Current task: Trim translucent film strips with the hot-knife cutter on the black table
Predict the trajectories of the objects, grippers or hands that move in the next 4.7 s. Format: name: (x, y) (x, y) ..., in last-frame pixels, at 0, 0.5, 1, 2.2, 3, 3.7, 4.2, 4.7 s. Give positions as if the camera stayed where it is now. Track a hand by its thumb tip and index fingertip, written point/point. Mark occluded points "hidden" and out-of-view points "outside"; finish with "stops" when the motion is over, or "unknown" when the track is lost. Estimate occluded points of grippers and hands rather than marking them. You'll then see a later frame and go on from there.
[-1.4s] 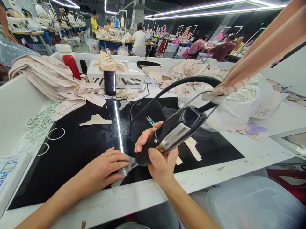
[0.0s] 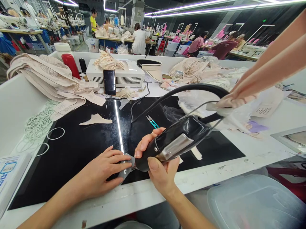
black hot-knife cutter: hidden hidden hidden hidden (208, 133) (221, 99) stops
translucent film strip: (126, 167) (127, 166) (125, 168) (132, 161) (134, 162) (125, 166) (108, 141) (98, 118)
left hand: (120, 177)/(135, 168) (119, 177)/(134, 167) (119, 177)/(137, 166) (125, 179)/(136, 167) (124, 178)/(136, 169) (119, 155)/(120, 158) (108, 136)/(107, 130) (94, 116)/(92, 118)
right hand: (147, 156)/(153, 132) (147, 150)/(156, 130) (141, 159)/(150, 135) (163, 144)/(171, 128) (166, 138)/(175, 127) (136, 155)/(128, 150) (115, 135)/(114, 138) (102, 117)/(101, 118)

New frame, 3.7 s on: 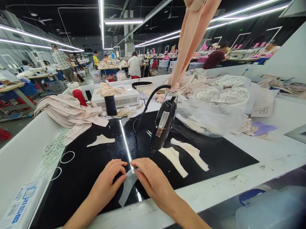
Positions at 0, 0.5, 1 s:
translucent film strip: (128, 184) (111, 160) (102, 138)
left hand: (123, 174)/(125, 177) (111, 155)/(110, 150) (99, 137)/(97, 139)
right hand: (137, 171)/(128, 166) (117, 153)/(117, 156) (106, 137)/(105, 138)

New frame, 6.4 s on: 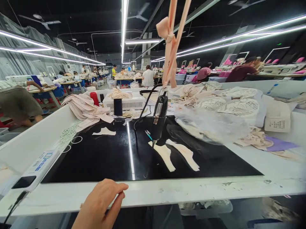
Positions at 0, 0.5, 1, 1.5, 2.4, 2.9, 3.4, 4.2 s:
translucent film strip: hidden hidden (164, 156) (167, 157) (167, 135) (159, 163) (133, 179) (128, 179)
left hand: (122, 194)/(128, 187) (148, 187)/(156, 188) (157, 173)/(164, 172) (159, 172)/(167, 165) (161, 173)/(167, 166) (153, 163)/(157, 173) (138, 169)/(137, 170) (126, 170)/(127, 171)

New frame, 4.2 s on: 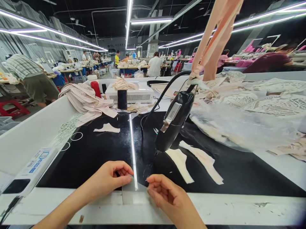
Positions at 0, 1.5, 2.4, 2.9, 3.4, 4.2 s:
translucent film strip: (135, 191) (125, 185) (132, 172) (131, 171) (130, 170) (135, 167)
translucent film strip: hidden hidden (198, 151) (191, 147) (252, 161) (139, 198)
left hand: (132, 179)/(133, 178) (132, 171)/(127, 175) (123, 170)/(127, 164) unknown
right hand: (147, 188)/(146, 182) (134, 177)/(132, 176) (194, 159)/(188, 158) (197, 146)/(193, 150) (277, 148)/(256, 153) (137, 181)/(133, 183)

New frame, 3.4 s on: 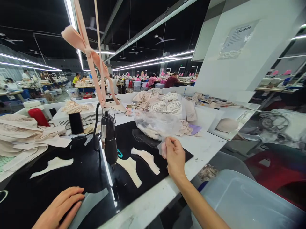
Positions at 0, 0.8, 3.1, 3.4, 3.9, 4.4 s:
translucent film strip: (162, 148) outside outside outside (83, 216) (79, 217)
left hand: (76, 205)/(84, 195) (84, 223)/outside outside outside (77, 215)/(82, 212) (80, 217)/(86, 211)
right hand: (167, 136)/(165, 141) (82, 215)/(82, 220) (84, 214)/outside (73, 227)/outside (88, 206)/(93, 211) (83, 209)/(85, 214)

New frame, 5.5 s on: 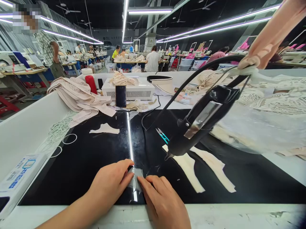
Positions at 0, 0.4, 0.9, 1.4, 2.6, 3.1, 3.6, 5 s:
black hot-knife cutter: (202, 121) (202, 121) (202, 121) (202, 121) (202, 121) (202, 121) (183, 126) (167, 134)
translucent film strip: (137, 176) (136, 175) (136, 174) (138, 173) (138, 172) (146, 183) (147, 185) (148, 185)
translucent film strip: (136, 179) (135, 179) (135, 178) (139, 176) (139, 176) (147, 185) (148, 186) (149, 187)
left hand: (129, 172)/(133, 167) (128, 171)/(132, 164) (127, 170)/(131, 163) (136, 184)/(140, 184) (137, 184)/(139, 180) (141, 189)/(141, 183) stops
right hand: (148, 185)/(138, 176) (145, 183)/(137, 174) (144, 183)/(136, 174) (144, 184)/(136, 174) (146, 183)/(138, 175) (180, 149)/(210, 120) (148, 136)/(165, 131) (142, 139)/(155, 129)

